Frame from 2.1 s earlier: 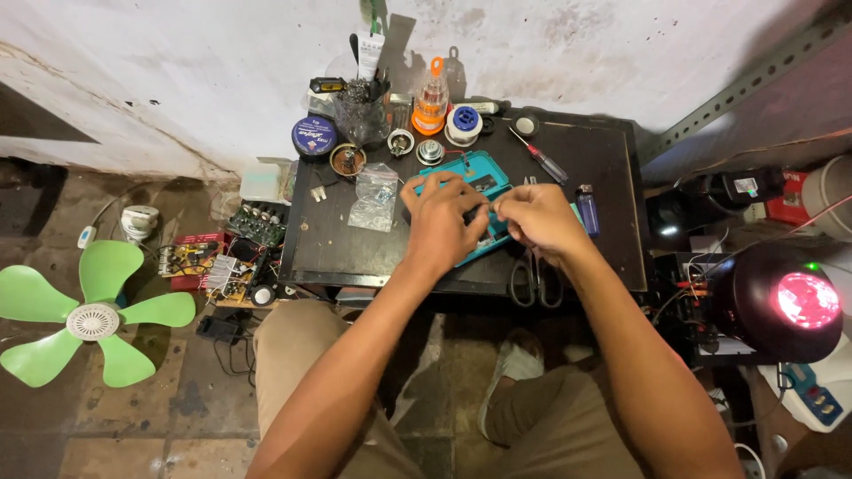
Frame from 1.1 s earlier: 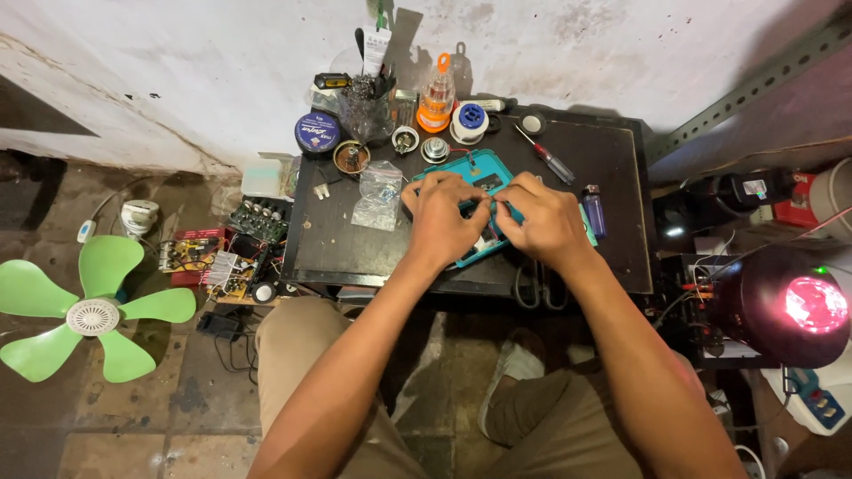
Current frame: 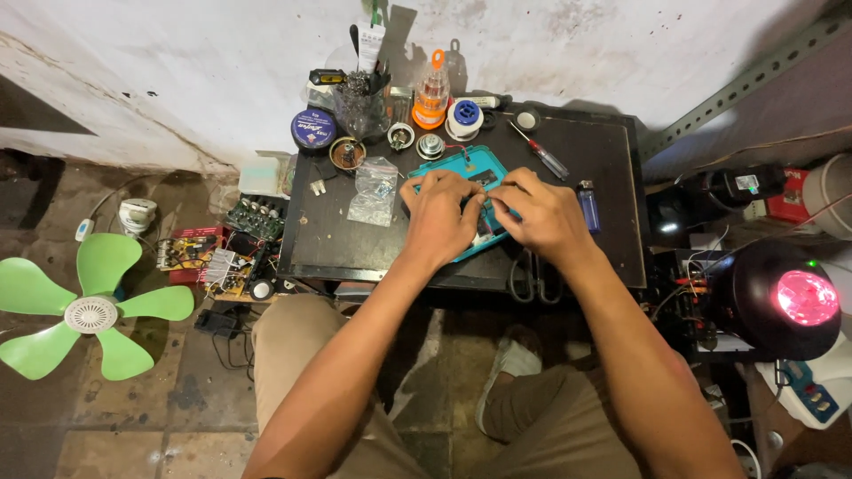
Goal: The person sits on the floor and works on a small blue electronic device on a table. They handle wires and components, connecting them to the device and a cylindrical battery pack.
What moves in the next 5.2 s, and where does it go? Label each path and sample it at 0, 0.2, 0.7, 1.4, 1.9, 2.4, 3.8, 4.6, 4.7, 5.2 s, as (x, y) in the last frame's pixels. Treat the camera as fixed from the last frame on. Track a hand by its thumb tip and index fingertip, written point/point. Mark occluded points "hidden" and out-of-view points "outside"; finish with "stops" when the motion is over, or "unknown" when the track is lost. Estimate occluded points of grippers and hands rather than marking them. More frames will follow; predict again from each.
left hand: (479, 195)/(481, 194) (480, 195)/(482, 196) (481, 197)/(480, 200) (478, 191)/(480, 195) (484, 197)/(484, 201) (480, 194)/(483, 196) (465, 195)/(467, 178) (484, 225)/(485, 218) (465, 210)/(468, 203) (446, 203)/(448, 194)
right hand: (496, 193)/(496, 199) (496, 195)/(495, 201) (500, 203)/(493, 200) (495, 194)/(494, 197) (501, 206)/(497, 210) (497, 199)/(495, 195) (558, 208)/(575, 199) (563, 201)/(562, 192) (566, 227)/(558, 214) (570, 206)/(568, 200)

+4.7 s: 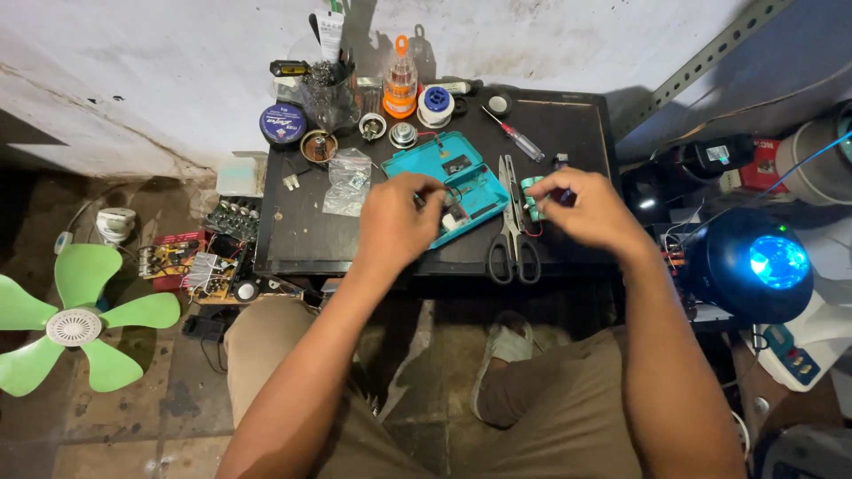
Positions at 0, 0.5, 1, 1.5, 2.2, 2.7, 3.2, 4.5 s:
green cylindrical battery pack with wires: (537, 198) (538, 199) (549, 180) (511, 166) (494, 173) (477, 164) stops
left hand: (438, 196)/(441, 190) (420, 191)/(421, 182) (418, 195)/(407, 185) (413, 193)/(417, 181) (410, 187)/(423, 169) (410, 194)/(422, 176) (428, 190)/(436, 172) (461, 174)/(452, 130)
right hand: (541, 208)/(532, 196) (543, 187)/(542, 182) (587, 130)/(584, 133) (535, 120)/(536, 123) (517, 121)/(518, 125) (475, 127)/(477, 127) (475, 149)/(471, 147) (510, 111)/(500, 120)

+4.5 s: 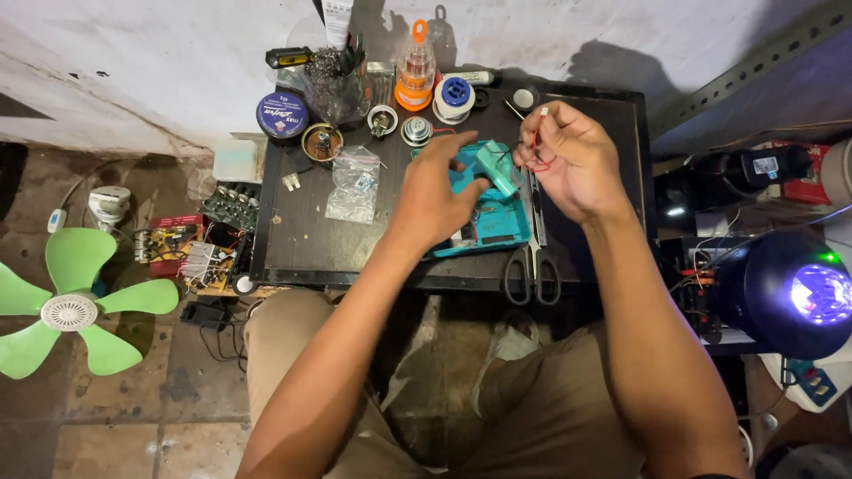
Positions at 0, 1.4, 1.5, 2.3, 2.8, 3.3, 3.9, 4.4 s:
green cylindrical battery pack with wires: (497, 168) (477, 149) (473, 150) (471, 161) (471, 163) (472, 165) (477, 164) (484, 149)
left hand: (480, 183)/(473, 133) (448, 136)/(440, 132) (439, 135)/(437, 135) (446, 136)/(457, 146) (448, 139)/(458, 149) (445, 142)/(454, 147) (452, 147)/(456, 140) (459, 152)/(459, 135)
right hand: (542, 116)/(529, 125) (516, 174)/(514, 139) (502, 181)/(507, 144) (490, 181)/(497, 161) (493, 184)/(498, 162) (495, 185)/(499, 159) (489, 200)/(497, 162) (494, 169)/(502, 142)

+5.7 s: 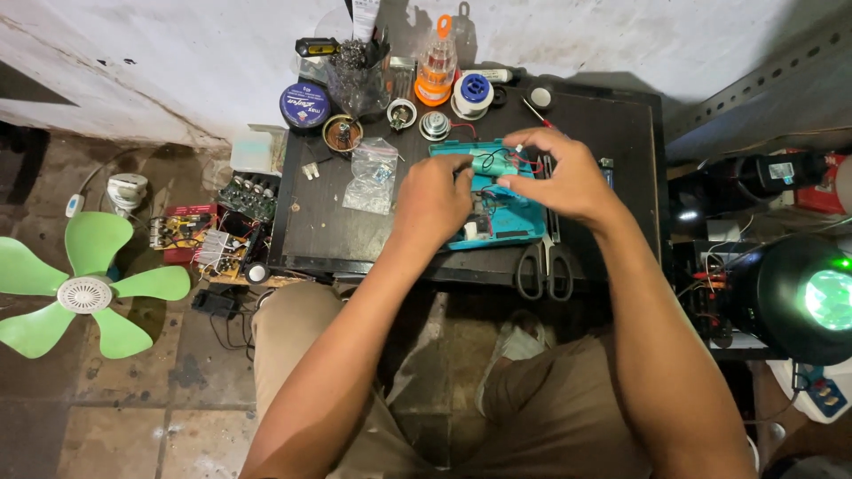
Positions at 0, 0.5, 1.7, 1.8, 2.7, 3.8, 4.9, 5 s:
left hand: (466, 172)/(469, 160) (483, 147)/(493, 136) (482, 194)/(491, 180) (484, 196)/(491, 186) (476, 177)/(484, 181) (481, 177)/(487, 182) (488, 183)/(493, 184) (491, 187)/(493, 187)
right hand: (505, 185)/(512, 155) (520, 149)/(513, 153) (509, 161)/(508, 156) (510, 161)/(509, 156) (510, 164)/(506, 133) (502, 171)/(502, 178) (506, 175)/(507, 182) (505, 179)/(507, 186)

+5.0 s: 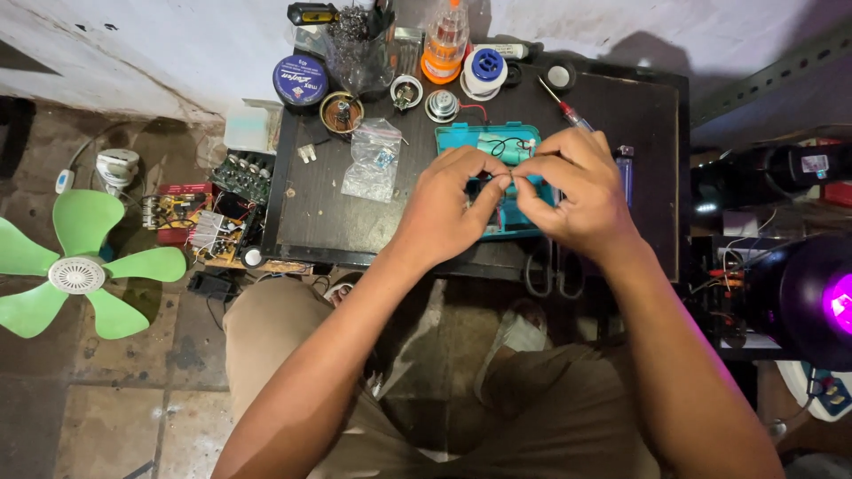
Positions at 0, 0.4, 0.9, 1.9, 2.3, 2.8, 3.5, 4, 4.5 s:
left hand: (502, 179)/(504, 179) (521, 209)/(509, 209) (522, 219)/(515, 224) (526, 210)/(522, 208) (524, 209)/(521, 207) (523, 203)/(516, 216) (525, 203)/(521, 205) (523, 203)/(523, 207) (525, 204)/(523, 215)
right hand: (517, 170)/(520, 178) (525, 206)/(532, 208) (537, 225)/(534, 227) (540, 205)/(539, 197) (534, 204)/(536, 210) (540, 203)/(534, 205) (534, 207)/(535, 197) (537, 198)/(535, 202) (539, 207)/(538, 215)

